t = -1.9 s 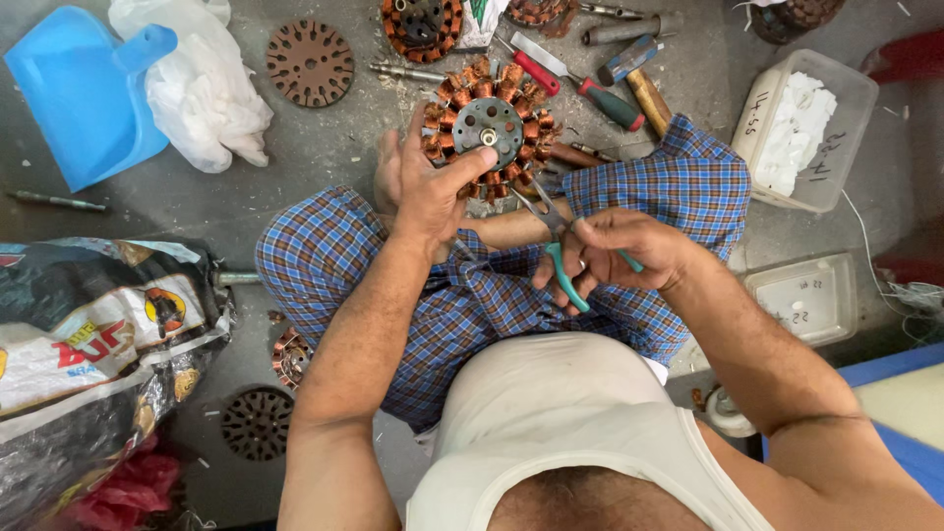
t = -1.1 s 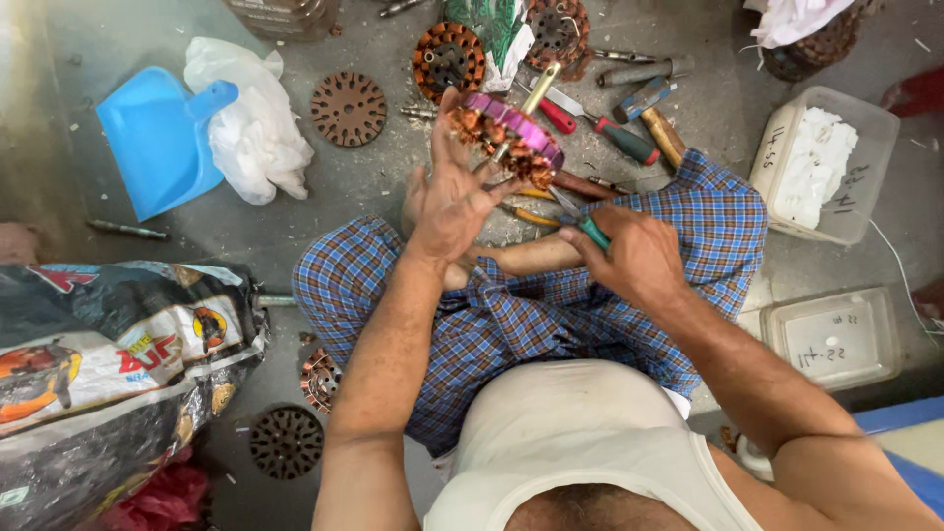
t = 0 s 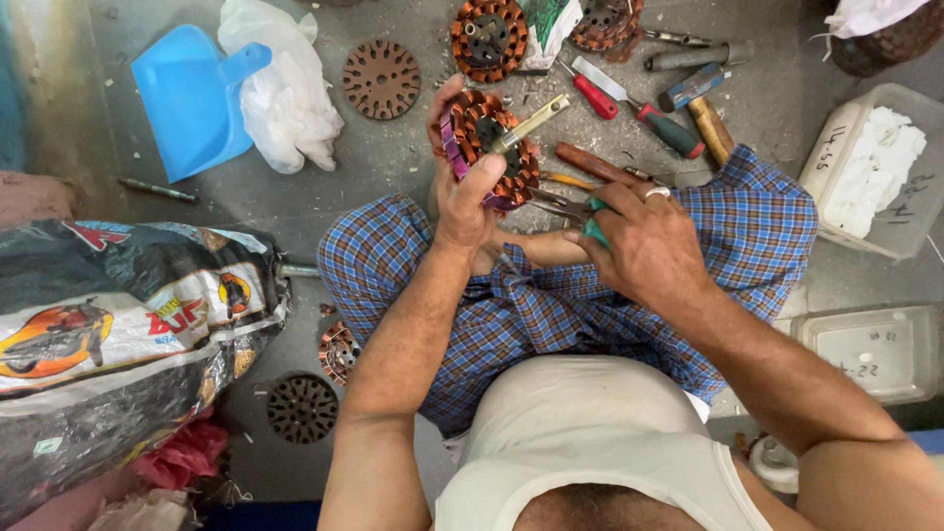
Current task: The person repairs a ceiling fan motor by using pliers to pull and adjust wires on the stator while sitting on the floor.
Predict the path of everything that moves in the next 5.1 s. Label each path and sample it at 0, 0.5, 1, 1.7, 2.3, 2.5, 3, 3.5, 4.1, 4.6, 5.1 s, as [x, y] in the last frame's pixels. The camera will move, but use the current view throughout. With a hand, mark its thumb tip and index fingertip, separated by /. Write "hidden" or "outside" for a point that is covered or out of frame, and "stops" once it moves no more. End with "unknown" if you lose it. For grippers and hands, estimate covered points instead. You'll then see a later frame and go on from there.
purple-rimmed fan stator with shaft: [488, 149] [479, 142] [466, 138] [453, 134] [451, 134] [447, 135] [442, 133] [453, 130] [412, 123] [380, 96] [324, 113]
teal-handled pliers: [587, 214] [573, 215] [552, 230] [571, 190] [553, 195] [547, 207] [555, 191] [544, 199] outside outside outside
left hand: [494, 167]/[456, 82] [492, 146]/[435, 82] [455, 143]/[421, 77] [451, 137]/[397, 79] [460, 140]/[396, 83] [451, 140]/[396, 79] [438, 140]/[384, 85] [436, 137]/[407, 64] [357, 108]/[407, 86] [345, 100]/[383, 60] [250, 144]/[306, 88]
right hand: [573, 241]/[599, 219] [564, 234]/[586, 209] [544, 239]/[528, 264] [563, 221]/[588, 193] [535, 220]/[560, 202] [530, 225]/[541, 229] [545, 215]/[566, 199] [560, 181]/[555, 226] outside outside outside

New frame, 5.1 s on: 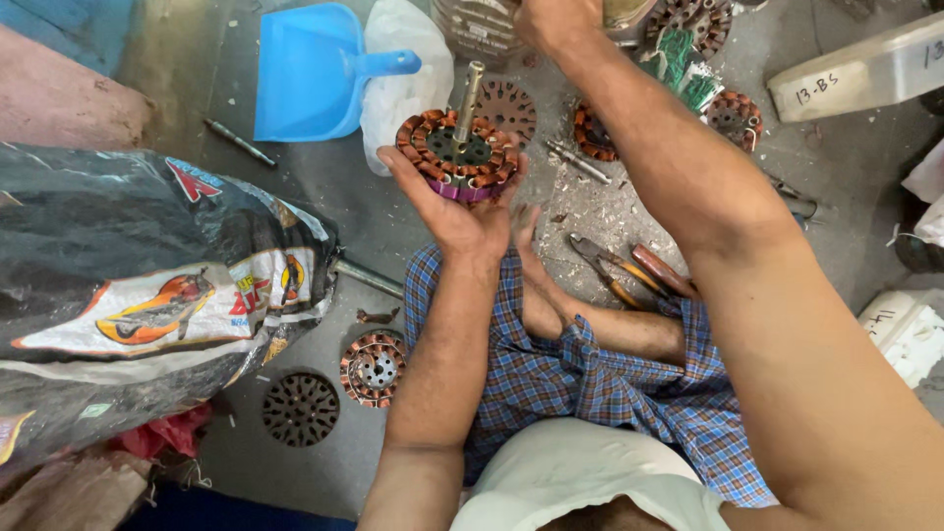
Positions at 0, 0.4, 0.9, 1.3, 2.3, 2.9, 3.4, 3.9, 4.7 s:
purple-rimmed fan stator with shaft: [459, 153] [475, 157] [478, 161] [480, 162] [495, 166] [475, 170] [484, 156] [486, 159] [494, 158]
teal-handled pliers: [549, 10] [549, 62] [591, 221] [574, 247] [572, 234] [637, 64] [604, 207] [594, 213] [575, 217]
clear plastic jar of copper scrap: [478, 27] [491, 64] [519, 75] stops
copper wire coil: hidden hidden hidden hidden [542, 186] [598, 3] hidden hidden hidden
left hand: [384, 162]/[444, 121] [403, 152]/[466, 107] [424, 159]/[468, 111] [446, 166]/[476, 111] [475, 175]/[490, 122] [415, 162]/[449, 112] [420, 151]/[470, 107] [443, 148]/[483, 111] [495, 163]/[453, 101]
right hand: [524, 21]/[515, 10] [542, 101]/[560, 68] [606, 250]/[607, 222] [566, 283]/[584, 266] [558, 258]/[573, 261] [634, 113]/[643, 94] [622, 237]/[619, 207] [616, 252]/[615, 217] [561, 247]/[586, 235]

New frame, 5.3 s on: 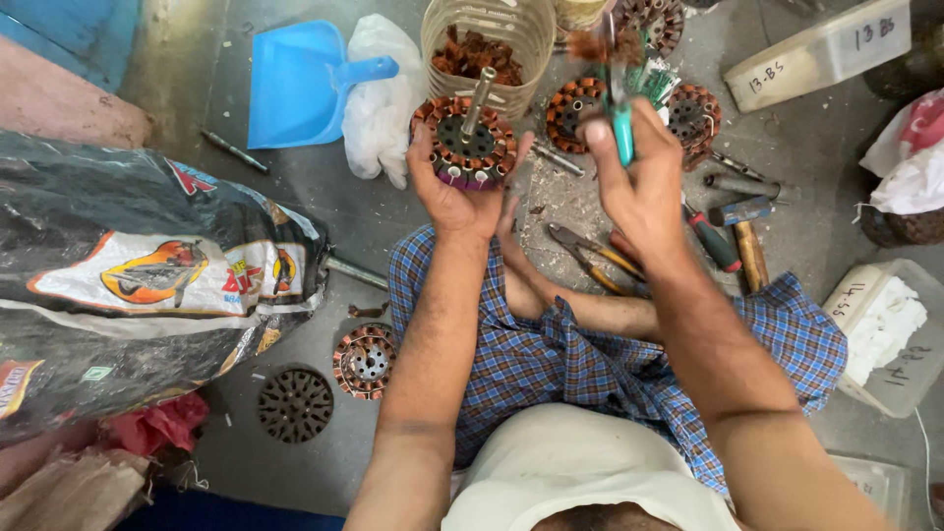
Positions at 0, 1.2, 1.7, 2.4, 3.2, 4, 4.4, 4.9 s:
purple-rimmed fan stator with shaft: [465, 143] [468, 137] [475, 135] [478, 139] [474, 136] [479, 136] [493, 143] [498, 150]
teal-handled pliers: [619, 106] [572, 183] [557, 197] [598, 147] [577, 174] [571, 197] [574, 212] [574, 206]
copper wire coil: hidden hidden [514, 164] [591, 73] hidden hidden hidden hidden
left hand: [415, 134]/[449, 94] [440, 126]/[478, 104] [453, 130]/[495, 116] [420, 130]/[477, 87] [406, 127]/[449, 80] [420, 117]/[474, 86] [446, 116]/[486, 88] [472, 127]/[477, 97]
right hand: [589, 132]/[591, 136] [578, 215]/[590, 187] [549, 220]/[567, 206] [600, 173]/[578, 191] [608, 205]/[594, 171] [567, 223]/[578, 205] [565, 237]/[565, 227] [563, 231]/[580, 211]

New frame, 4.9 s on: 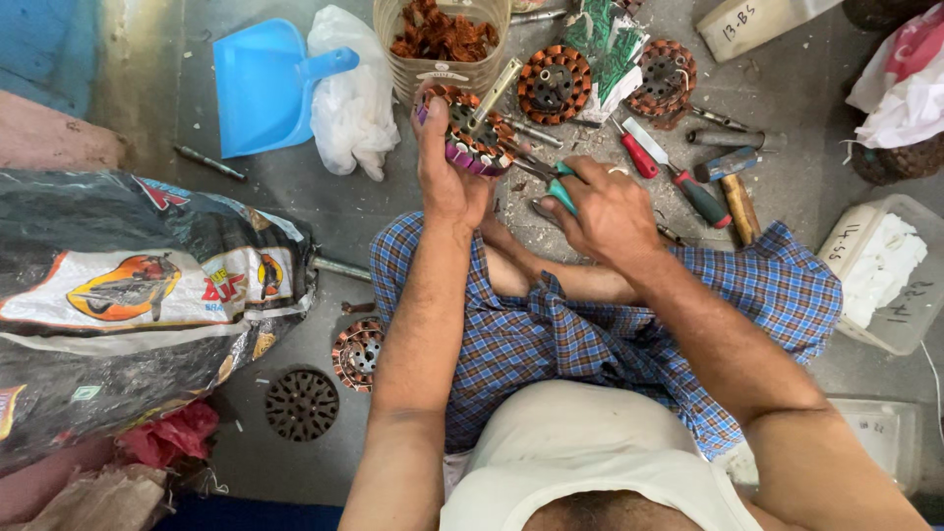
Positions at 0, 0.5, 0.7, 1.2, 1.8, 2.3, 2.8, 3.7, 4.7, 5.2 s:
purple-rimmed fan stator with shaft: [466, 130] [467, 130] [471, 124] [469, 123] [445, 121] [457, 124] [454, 121] [471, 120] [448, 123] [448, 122]
teal-handled pliers: [553, 180] [553, 193] [551, 184] [584, 198] [564, 80] [563, 155] [551, 178] [549, 188] [558, 143] [544, 184]
copper wire coil: hidden hidden [515, 144] [574, 131] hidden hidden hidden hidden hidden hidden
copper wire coil: hidden hidden hidden hidden hidden hidden [495, 144] [527, 122] hidden hidden
left hand: [434, 108]/[440, 77] [423, 106]/[459, 72] [456, 119]/[439, 67] [402, 115]/[463, 78] [387, 110]/[419, 79] [399, 106]/[448, 73] [424, 106]/[443, 77] [427, 105]/[463, 76] [393, 103]/[441, 73] [413, 107]/[449, 81]
right hand: [544, 207]/[560, 185] [540, 215]/[548, 207] [540, 208]/[563, 202] [614, 189]/[596, 237] [559, 110]/[571, 96] [571, 184]/[575, 153] [545, 205]/[558, 189] [579, 179]/[578, 224] [580, 171]/[574, 142] [541, 206]/[549, 203]

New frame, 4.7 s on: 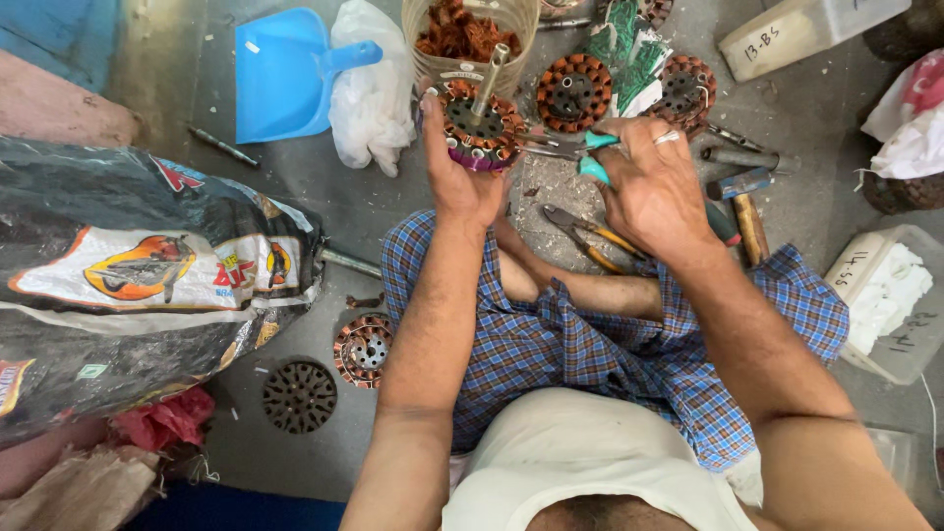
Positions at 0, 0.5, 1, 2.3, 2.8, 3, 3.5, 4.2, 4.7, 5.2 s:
purple-rimmed fan stator with shaft: [474, 125] [475, 124] [481, 126] [470, 126] [482, 130] [482, 128] [480, 127] [497, 124] [449, 129] [465, 120]
teal-handled pliers: [583, 152] [564, 192] [560, 186] [597, 99] [588, 157] [589, 158] [578, 183] [569, 188] [608, 19] [578, 147]
copper wire coil: hidden hidden hidden hidden hidden hidden hidden [552, 124] outside hidden
left hand: [422, 102]/[470, 75] [442, 107]/[478, 83] [458, 109]/[443, 69] [404, 107]/[450, 73] [420, 104]/[470, 75] [425, 105]/[462, 76] [446, 109]/[484, 86] [462, 111]/[503, 87] [387, 114]/[444, 79] [398, 102]/[459, 85]
right hand: [602, 181]/[598, 152] [560, 213]/[567, 211] [550, 205]/[568, 197] [597, 133]/[603, 120] [608, 191]/[606, 158] [608, 191]/[610, 162] [569, 208]/[585, 191] [594, 181]/[589, 228] [599, 61]/[607, 41] [603, 178]/[591, 147]

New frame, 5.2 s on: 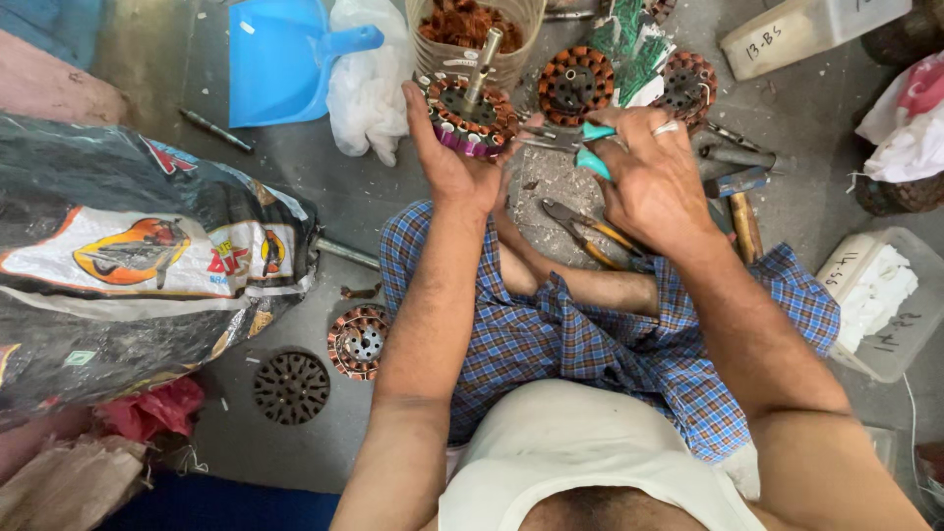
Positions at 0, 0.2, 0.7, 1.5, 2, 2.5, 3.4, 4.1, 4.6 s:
purple-rimmed fan stator with shaft: [468, 114] [472, 120] [472, 114] [479, 114] [489, 112] [446, 116] [464, 107] [467, 110] [461, 115]
teal-handled pliers: [580, 143] [577, 150] [570, 178] [557, 176] [569, 191] [569, 50] [552, 178] [541, 173] [631, 73]
copper wire coil: hidden hidden hidden [518, 132] [549, 120] hidden hidden hidden hidden
copper wire coil: hidden hidden hidden hidden hidden hidden hidden [510, 128] outside
left hand: [402, 93]/[463, 78] [413, 95]/[479, 83] [439, 93]/[480, 80] [473, 102]/[488, 77] [435, 99]/[503, 71] [389, 105]/[417, 73] [430, 91]/[468, 76] [447, 96]/[463, 67] [406, 100]/[444, 70]
right hand: [605, 174]/[593, 143] [607, 182]/[595, 154] [574, 201]/[584, 183] [550, 195]/[569, 189] [602, 182]/[595, 227] [577, 65]/[589, 52] [545, 206]/[558, 195] [529, 196]/[545, 201] [603, 96]/[596, 98]

